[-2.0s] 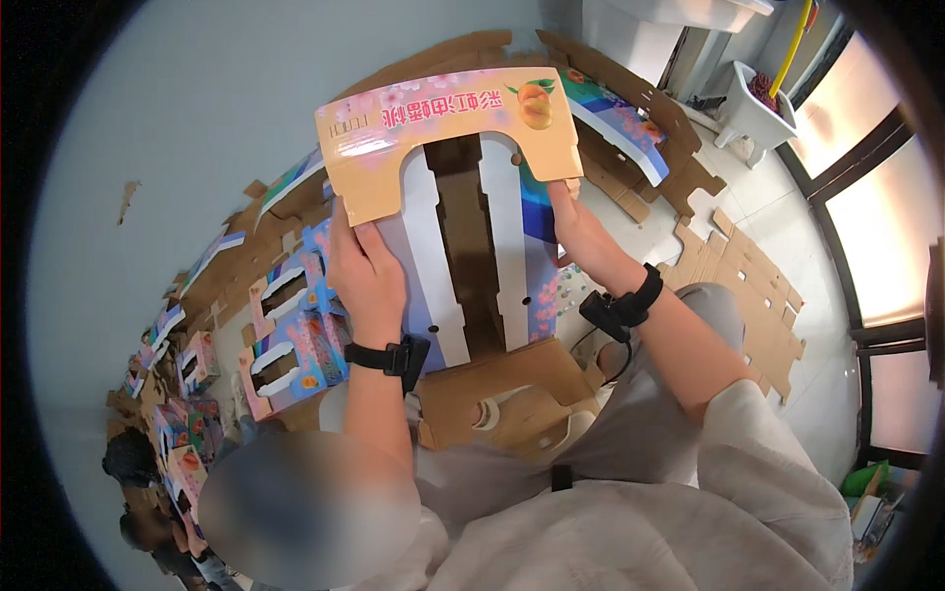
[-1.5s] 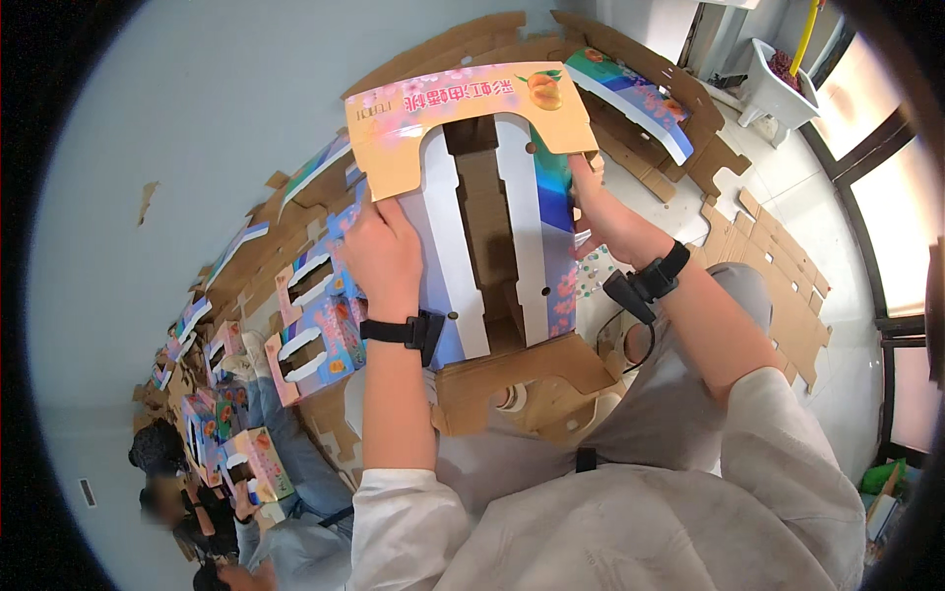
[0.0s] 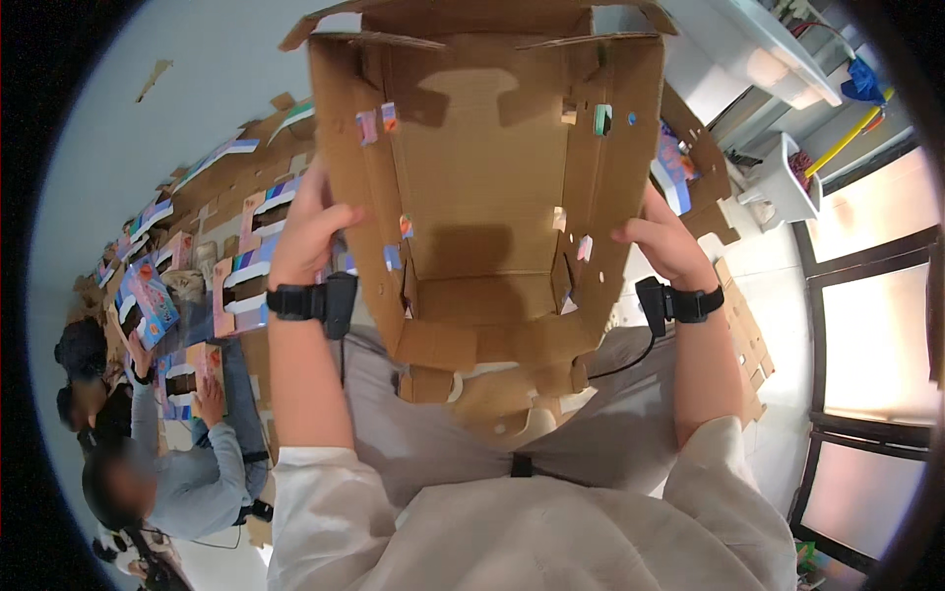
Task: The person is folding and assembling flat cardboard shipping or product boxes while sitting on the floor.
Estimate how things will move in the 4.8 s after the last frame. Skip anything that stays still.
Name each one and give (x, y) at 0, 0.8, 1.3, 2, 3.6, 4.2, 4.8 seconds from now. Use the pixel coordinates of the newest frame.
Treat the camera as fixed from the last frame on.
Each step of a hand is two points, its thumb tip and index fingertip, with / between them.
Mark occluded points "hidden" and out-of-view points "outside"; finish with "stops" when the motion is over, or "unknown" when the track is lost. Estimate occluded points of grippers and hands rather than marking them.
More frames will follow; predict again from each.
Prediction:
colorful peach-print cardboard box: (484, 199) (627, 99) (496, 195) (464, 149) (581, 247) (574, 165) (464, 115)
left hand: (358, 206)/(349, 135) (295, 164)/(271, 159) (296, 154)/(278, 148) (536, 239)/(522, 247) (333, 167)/(405, 153) (369, 194)/(419, 174) (392, 167)/(397, 145)
right hand: (617, 225)/(606, 157) (723, 163)/(718, 151) (530, 270)/(500, 255) (598, 175)/(587, 150) (758, 201)/(773, 184) (697, 192)/(716, 171) (544, 204)/(552, 164)

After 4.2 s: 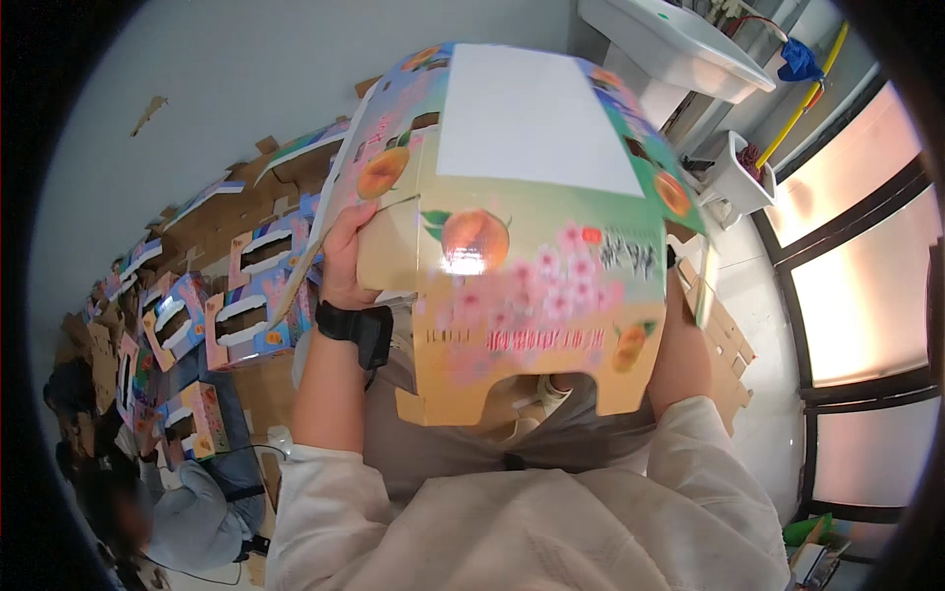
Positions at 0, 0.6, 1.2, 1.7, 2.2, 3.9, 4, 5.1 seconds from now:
colorful peach-print cardboard box: (524, 170) (435, 143) (422, 206) (424, 207) (432, 211) (438, 231) (439, 230) (431, 218)
left hand: (364, 204)/(403, 188) (378, 189)/(381, 171) (490, 268)/(472, 248) (481, 277)/(501, 284) (520, 315)/(531, 314) (532, 350)/(530, 343) (532, 350)/(530, 343) (538, 359)/(532, 350)
right hand: (630, 180)/(644, 160) (505, 210)/(509, 177) (510, 201)/(497, 205) (497, 215)/(499, 201) (513, 214)/(519, 195) (526, 234)/(527, 226) (528, 235)/(529, 227) (523, 208)/(537, 206)

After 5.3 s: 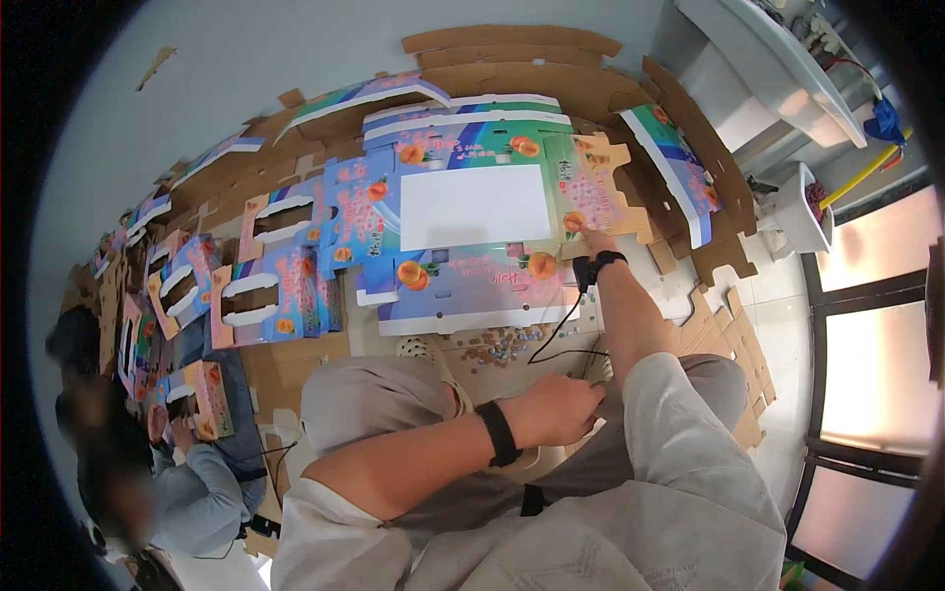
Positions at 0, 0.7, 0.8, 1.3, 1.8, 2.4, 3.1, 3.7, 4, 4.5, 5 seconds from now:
colorful peach-print cardboard box: (474, 205) (473, 207) (469, 207) (467, 210) (463, 204) (475, 204) (467, 184) (464, 185) stops
left hand: (589, 424)/(589, 407) (589, 425)/(588, 408) (589, 420)/(589, 407) (563, 422)/(564, 415) (564, 415)/(565, 408) (556, 410)/(561, 399) (563, 383)/(569, 362) (566, 402)/(561, 401) (569, 408)/(566, 404) (597, 390)/(597, 386) (625, 336)/(608, 335)
right hand: (581, 219)/(584, 222) (585, 235)/(601, 241) (579, 245)/(589, 246) (503, 302)/(488, 303) (491, 289)/(493, 283) (509, 282)/(510, 279) (491, 256)/(487, 256) (549, 271)/(561, 245) (561, 286)/(562, 245) (565, 279)/(567, 245) (608, 203)/(591, 204)

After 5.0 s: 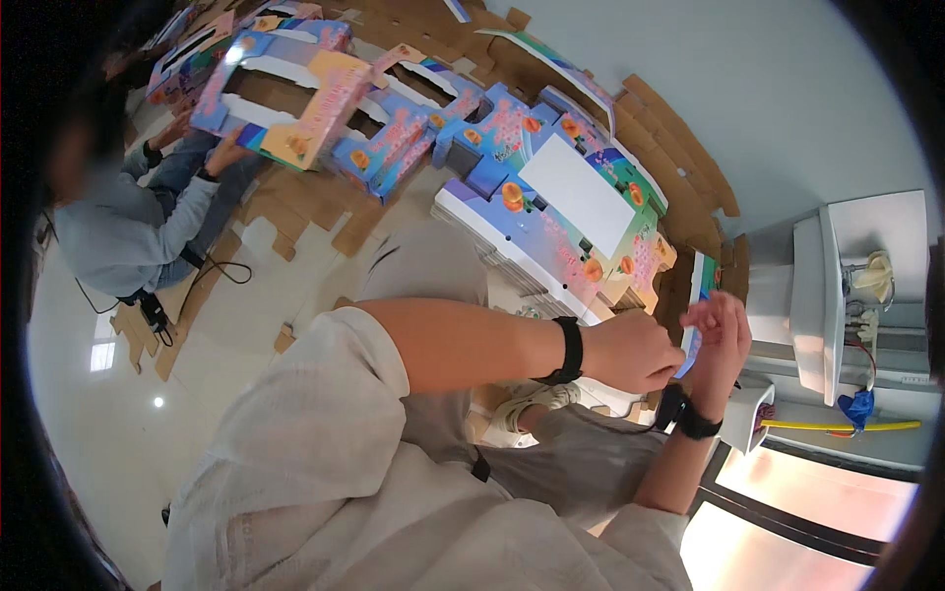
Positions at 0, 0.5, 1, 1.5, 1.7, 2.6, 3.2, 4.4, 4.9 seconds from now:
colorful peach-print cardboard box: (281, 98) (281, 98) (355, 109) (351, 104) (372, 92) (754, 339) (710, 280) (681, 268) (668, 282)
left hand: (666, 376)/(654, 369) (522, 207)/(536, 221) (369, 150)/(375, 161) (358, 128)/(360, 137) (349, 136)/(357, 143) (700, 266)/(719, 221) (633, 244)/(681, 185) (644, 266)/(655, 192) (588, 229)/(617, 188)
right hand: (709, 300)/(697, 292) (675, 306)/(662, 306) (671, 321)/(661, 321) (665, 331)/(656, 331) (663, 320)/(654, 319) (745, 347)/(759, 332) (680, 323)/(733, 313) (658, 291)/(708, 302) (682, 350)/(706, 312)

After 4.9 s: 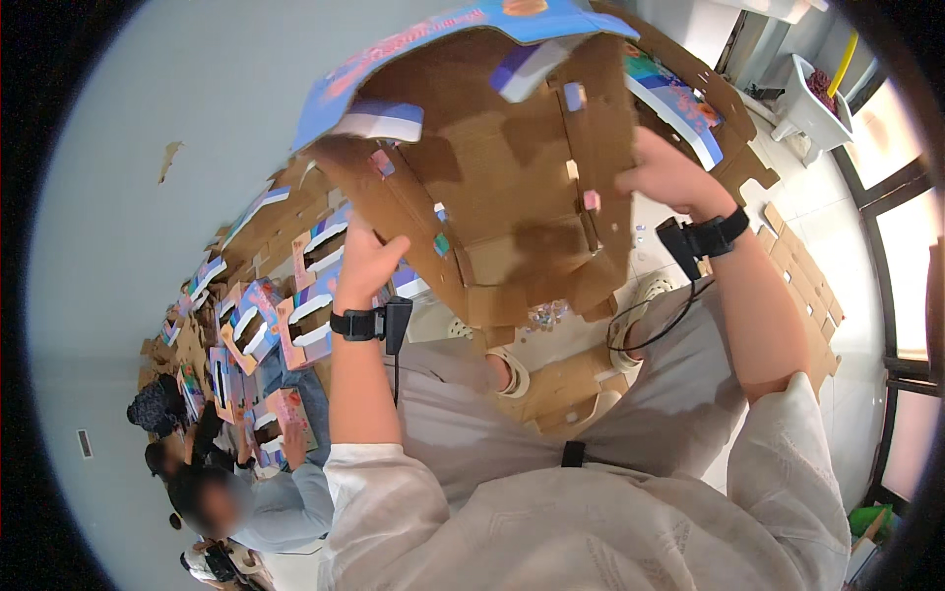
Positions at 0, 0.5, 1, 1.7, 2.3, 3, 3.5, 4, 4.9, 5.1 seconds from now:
colorful peach-print cardboard box: (495, 177) (502, 149) (599, 54) (496, 168) (498, 201) (492, 190) (482, 186) (482, 184) (473, 176) (468, 183)
left hand: (412, 239)/(394, 188) (329, 198)/(331, 205) (379, 170)/(376, 160) (337, 237)/(342, 236) (319, 266)/(305, 260) (506, 332)/(503, 322) (441, 262)/(435, 248) (413, 259)/(418, 252) (432, 276)/(439, 272) (427, 280)/(436, 276)
right hand: (608, 182)/(582, 125) (702, 102)/(701, 87) (712, 92)/(717, 70) (552, 247)/(521, 239) (516, 287)/(496, 276) (493, 248)/(481, 237) (474, 259)/(460, 245) (607, 177)/(614, 177) (602, 164)/(609, 169) (599, 170)/(605, 171)

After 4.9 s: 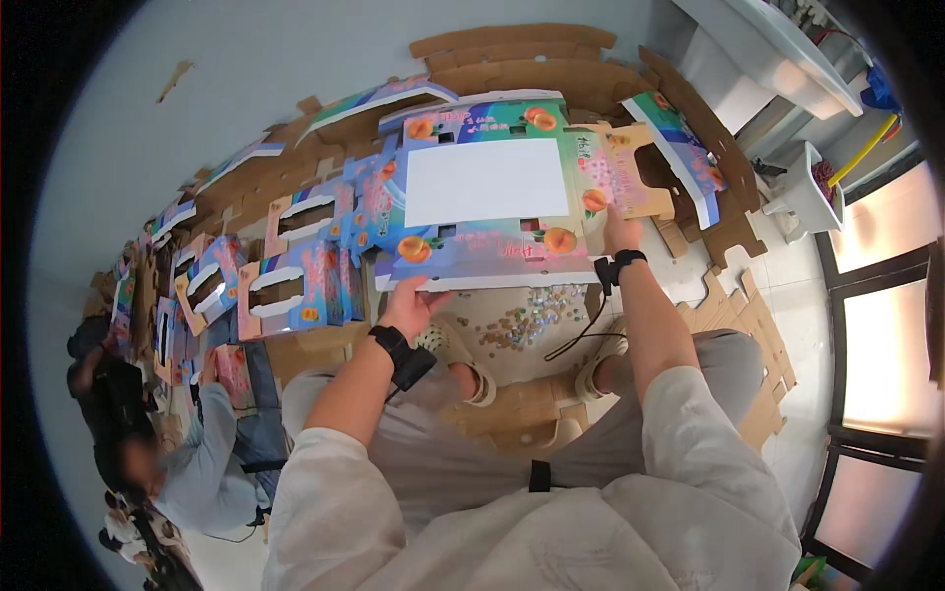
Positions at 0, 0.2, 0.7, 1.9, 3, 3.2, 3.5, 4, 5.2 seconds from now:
colorful peach-print cardboard box: (486, 182) (478, 187) (456, 194) (483, 186) (476, 189) (478, 185) (482, 172) (482, 184) (466, 181)
left hand: (421, 273)/(429, 271) (415, 277)/(425, 274) (372, 265)/(372, 261) (425, 263)/(432, 265) (422, 268)/(427, 277) (421, 268)/(422, 278) (425, 266)/(428, 276) (441, 263)/(446, 273) (417, 261)/(434, 270)
right hand: (610, 201)/(614, 208) (603, 206)/(607, 208) (573, 234)/(572, 240) (600, 189)/(606, 197) (589, 201)/(602, 200) (592, 189)/(594, 196) (599, 170)/(604, 177) (597, 197)/(624, 194) (590, 196)/(591, 202)

